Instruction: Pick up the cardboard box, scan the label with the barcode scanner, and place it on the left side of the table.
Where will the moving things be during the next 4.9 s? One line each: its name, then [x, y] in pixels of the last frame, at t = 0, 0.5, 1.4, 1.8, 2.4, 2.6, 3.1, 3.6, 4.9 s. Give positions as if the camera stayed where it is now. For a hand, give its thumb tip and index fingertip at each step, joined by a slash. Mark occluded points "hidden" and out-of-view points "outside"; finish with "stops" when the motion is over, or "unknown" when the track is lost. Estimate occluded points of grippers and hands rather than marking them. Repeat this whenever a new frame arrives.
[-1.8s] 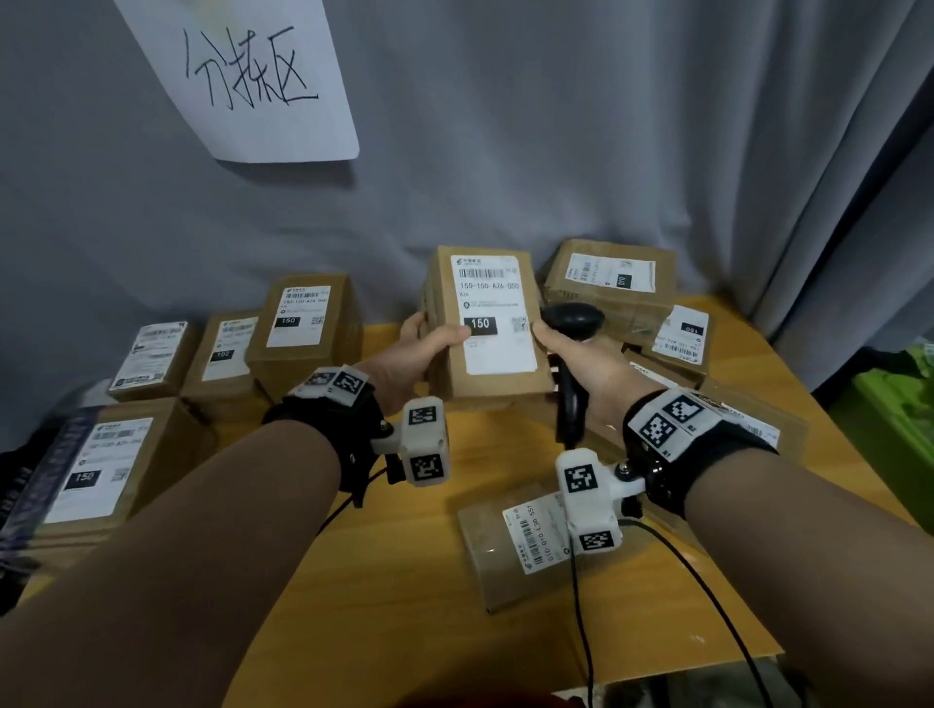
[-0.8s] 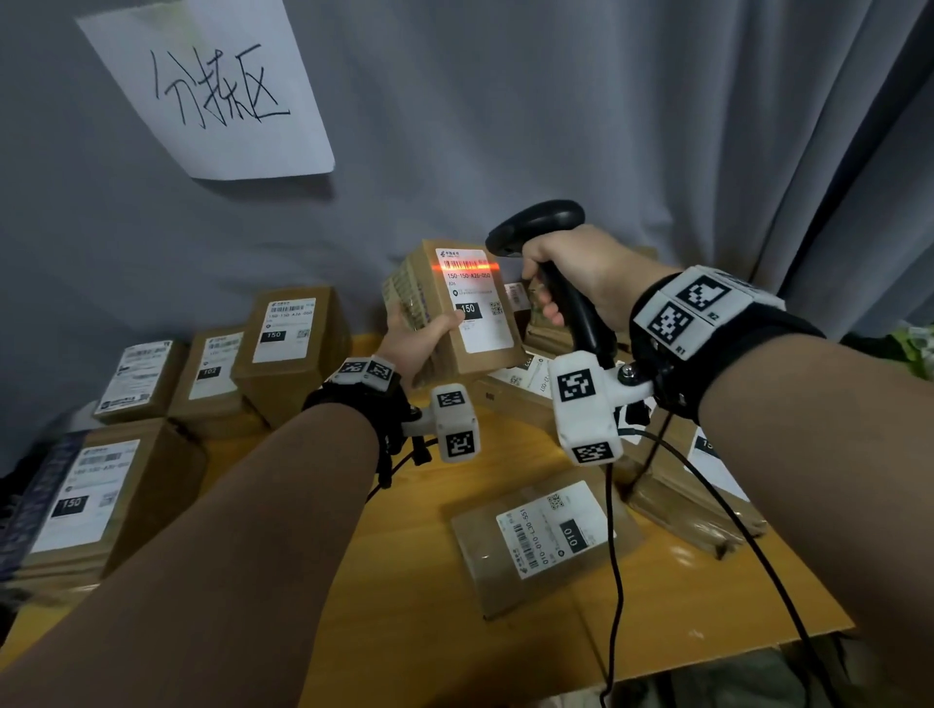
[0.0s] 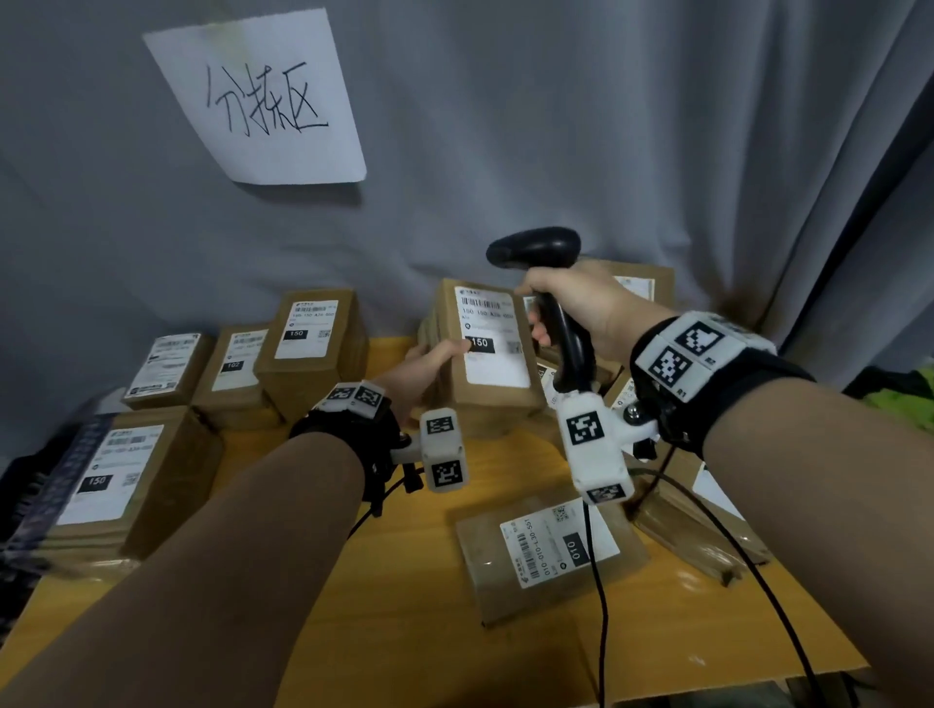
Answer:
black barcode scanner: [555, 296] [431, 345] [348, 342] [356, 347] [600, 393] [646, 462] [598, 496] [550, 467] [540, 231]
tall cardboard box labeled 150: [482, 350] [320, 318] [221, 324] [213, 326] [217, 334] stops
long cardboard box labeled 010: [549, 552] [549, 552] [549, 552] [549, 552] [549, 552] [586, 568] [523, 527] [488, 505] [451, 296]
left hand: [479, 337]/[450, 351] [306, 334]/[317, 340] [174, 335]/[183, 344] [190, 321]/[173, 325] [463, 429]/[453, 442] [550, 497]/[524, 508] [516, 503]/[486, 498] [446, 517]/[426, 539] [438, 294]/[436, 336]
right hand: [518, 293]/[522, 302] [386, 344]/[393, 333] [313, 328]/[331, 323] [321, 343]/[331, 334] [566, 394]/[572, 401] [613, 471]/[619, 473] [569, 522]/[572, 496] [523, 489]/[531, 472] [495, 208]/[513, 238]

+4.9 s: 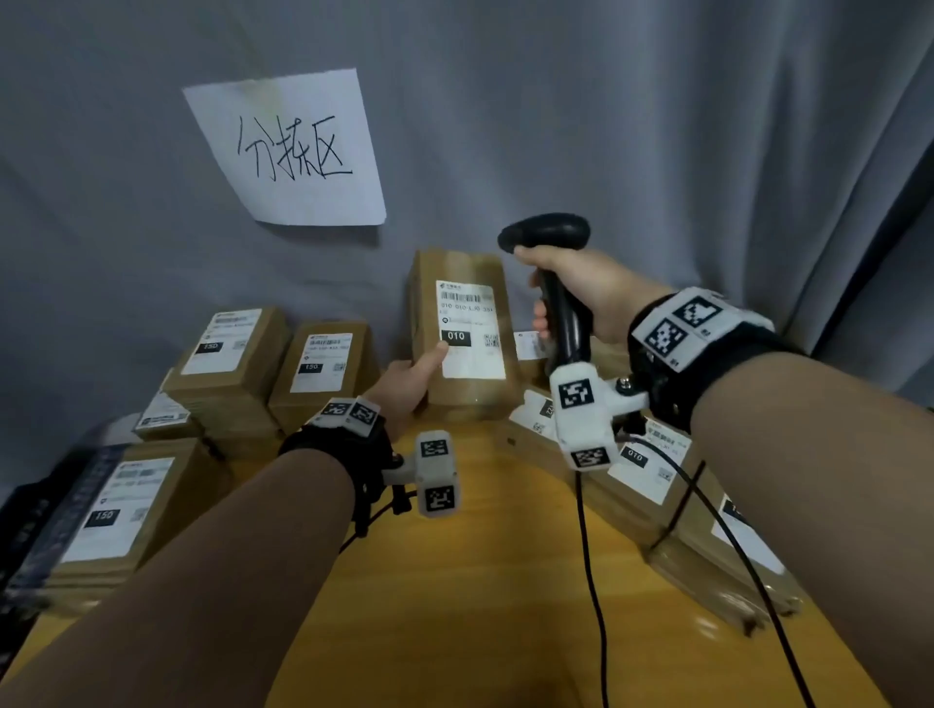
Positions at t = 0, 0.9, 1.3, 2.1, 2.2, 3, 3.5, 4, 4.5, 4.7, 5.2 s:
black barcode scanner: [559, 279] [551, 372] [554, 376] [547, 380] [549, 380] [517, 392] [359, 420] [223, 437] [265, 421] [358, 407] [625, 346]
long cardboard box labeled 010: [464, 331] [461, 368] [461, 371] [457, 373] [457, 373] [437, 410] [143, 426] [144, 477] [120, 455] [109, 474] [109, 474]
left hand: [455, 336]/[451, 375] [461, 414]/[444, 411] [463, 419]/[445, 417] [461, 421]/[440, 419] [459, 420]/[439, 418] [401, 420]/[390, 412] [75, 472]/[84, 476] [50, 503]/[49, 509] [132, 421]/[134, 413] [233, 402]/[236, 388] [463, 362]/[459, 358]
right hand: [515, 256]/[532, 285] [516, 364]/[524, 380] [521, 370]/[529, 385] [512, 374]/[510, 385] [514, 376]/[519, 387] [482, 377]/[492, 391] [319, 415]/[329, 425] [178, 428]/[190, 423] [223, 411]/[236, 405] [324, 395]/[332, 400] [593, 329]/[602, 346]

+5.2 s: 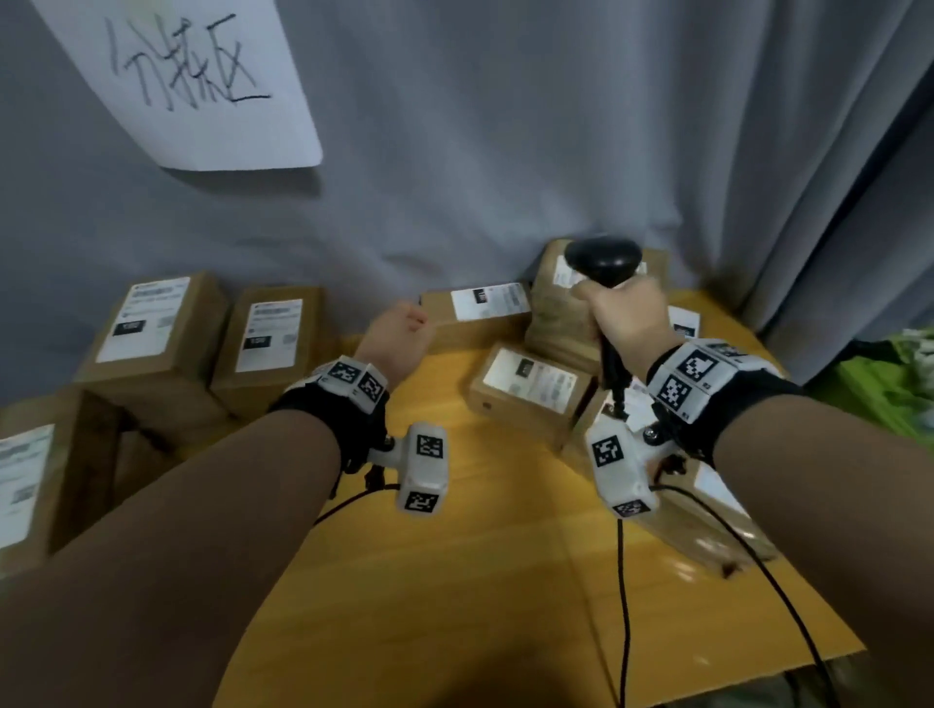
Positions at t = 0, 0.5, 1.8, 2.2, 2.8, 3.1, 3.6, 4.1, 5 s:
black barcode scanner: [609, 299] [686, 258] [415, 345] [406, 349] [388, 359] [399, 355] [394, 353] [384, 359] [359, 387]
large taped cardboard box labeled 010: [581, 299] [588, 300] [371, 342] [353, 357] [367, 339] [364, 343] [368, 338] [363, 340] [301, 342]
left hand: [428, 327]/[424, 322] [583, 269]/[528, 279] [315, 324]/[314, 312] [301, 379]/[302, 376] [313, 357]/[310, 358] [311, 362]/[306, 368] [314, 356]/[310, 359] [311, 358]/[302, 363] [218, 333]/[232, 351]
right hand: [572, 281]/[583, 300] [652, 242]/[665, 247] [364, 335]/[380, 331] [354, 335]/[373, 347] [340, 344]/[360, 364] [357, 345]/[362, 360] [356, 348]/[359, 358] [351, 355]/[354, 366] [301, 374]/[318, 368]

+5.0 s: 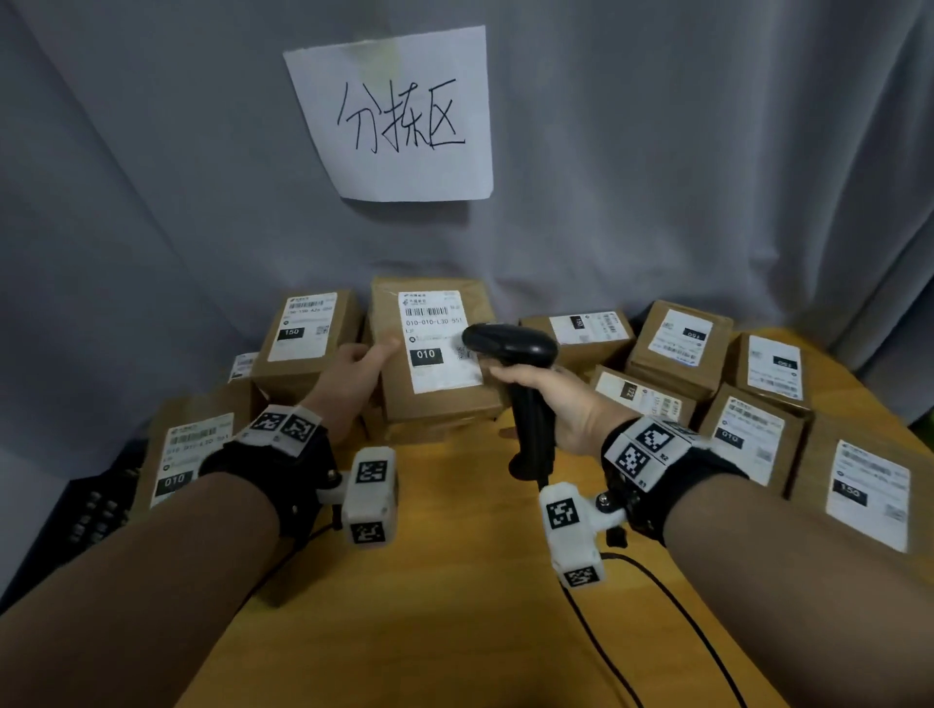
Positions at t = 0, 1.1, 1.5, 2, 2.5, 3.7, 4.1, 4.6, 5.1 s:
black barcode scanner: [527, 390] [610, 359] [758, 401] [726, 404] [695, 415] [613, 355] [616, 294] [630, 335] [635, 337]
large taped cardboard box labeled 010: [435, 353] [395, 332] stops
small cardboard box labeled 122: [639, 397] [639, 397] [639, 397] [645, 411] [600, 447] [526, 355] [524, 341] [534, 344] [534, 347]
left hand: [395, 337]/[397, 355] [496, 324]/[499, 316] [618, 400]/[604, 392] [624, 437]/[617, 372] [588, 490]/[550, 420] [501, 364]/[502, 370] [508, 355]/[505, 357] [522, 351]/[510, 357] [522, 354]/[508, 358]
right hand: [481, 374]/[483, 372] [571, 356]/[581, 354] [724, 401]/[724, 394] [695, 395]/[696, 398] [661, 396]/[668, 401] [565, 333]/[576, 335] [575, 281]/[579, 288] [599, 334]/[600, 336] [603, 336]/[605, 337]

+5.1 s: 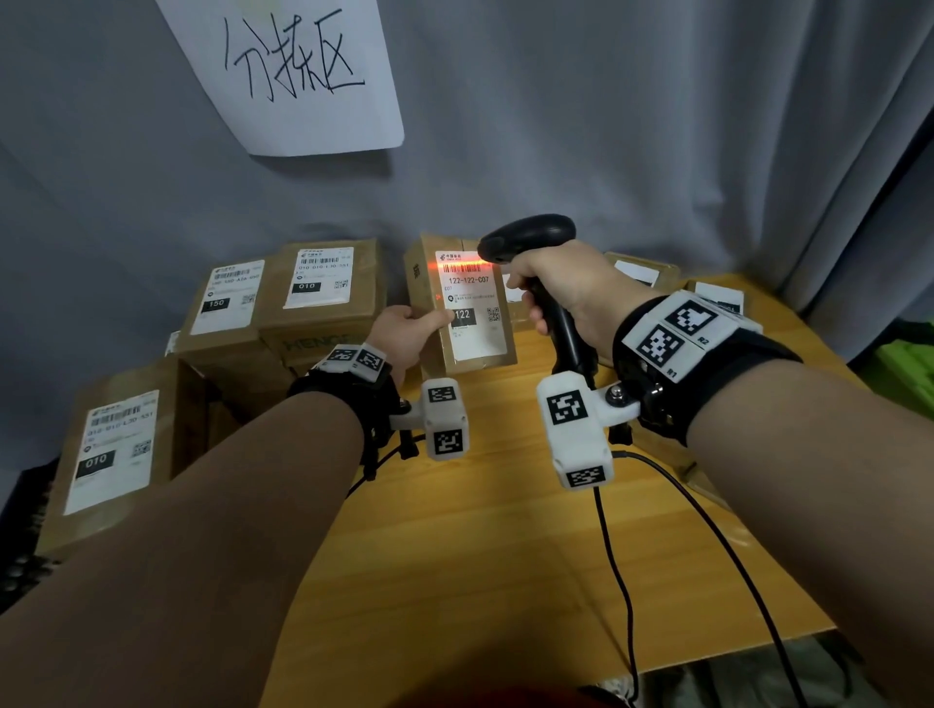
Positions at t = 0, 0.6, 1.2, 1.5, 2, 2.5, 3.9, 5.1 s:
black barcode scanner: [544, 283] [549, 285] [413, 224] [333, 251] [331, 263] [506, 236] [757, 390] [618, 324]
small cardboard box labeled 122: [463, 304] [464, 308] [243, 238] [172, 264] [203, 283] stops
medium cardboard box labeled 010: hidden hidden hidden hidden hidden hidden [703, 391] [515, 326]
left hand: [451, 312]/[441, 317] [454, 314]/[443, 323] [196, 227]/[209, 250] [130, 250]/[142, 269] [170, 241]/[165, 251] [374, 208]/[365, 205] [641, 423]/[609, 416] [497, 357]/[481, 361]
right hand: [513, 285]/[515, 285] [516, 287]/[520, 286] [367, 211]/[374, 218] [296, 249]/[303, 259] [295, 261]/[305, 266] [465, 227]/[473, 230] [718, 382]/[727, 384] [575, 308]/[580, 322]

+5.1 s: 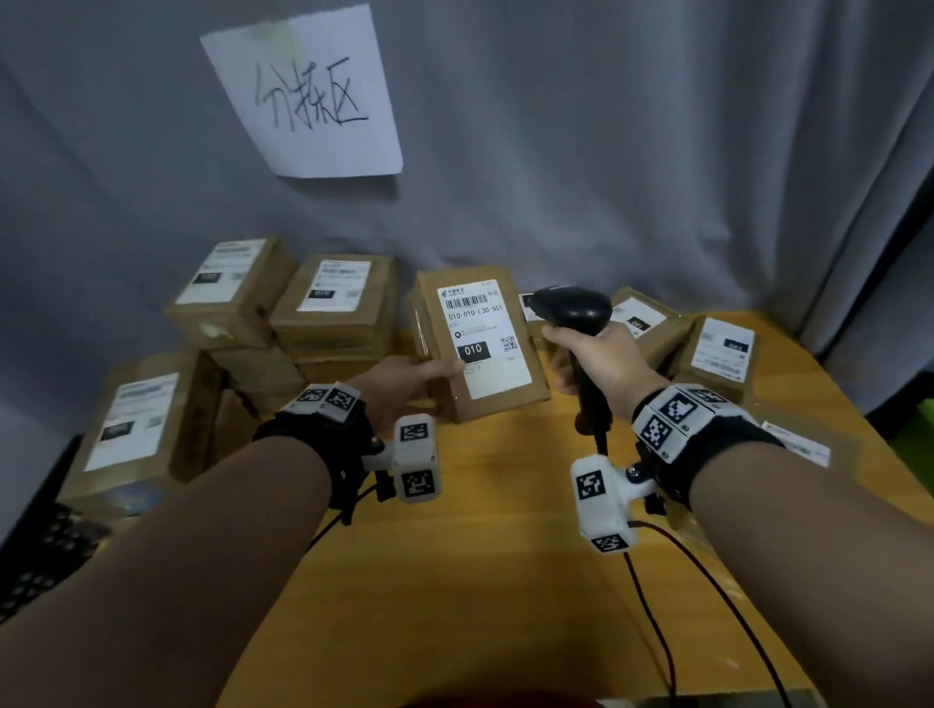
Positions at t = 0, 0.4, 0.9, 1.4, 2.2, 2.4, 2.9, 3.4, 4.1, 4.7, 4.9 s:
black barcode scanner: [584, 347] [502, 363] [536, 346] [528, 343] [514, 293] [436, 295] [378, 295] [502, 299] [617, 291] [584, 316] [590, 331]
medium cardboard box labeled 010: [480, 340] [450, 371] [467, 352] [479, 352] [395, 280] [332, 254] [323, 263] [309, 265] stops
narrow cardboard box labeled 150: [531, 311] [531, 311] [531, 311] [531, 311] [531, 311] [531, 311] [531, 311] [531, 311] [533, 307] [524, 327] [516, 349]
left hand: [466, 368]/[458, 372] [428, 399]/[429, 388] [451, 375]/[448, 377] [463, 373]/[458, 372] [337, 268]/[333, 279] [275, 235]/[291, 267] [294, 270]/[288, 242] [382, 251]/[406, 246] [519, 319]/[506, 290] [526, 351]/[488, 330] [512, 382]/[474, 357]
right hand: [542, 329]/[550, 343] [468, 347]/[472, 356] [507, 349]/[508, 350] [500, 347]/[500, 346] [483, 288]/[488, 293] [397, 285]/[404, 286] [336, 282]/[347, 281] [463, 291]/[470, 294] [592, 285]/[593, 289] [562, 307]/[562, 315] [560, 316]/[568, 324]

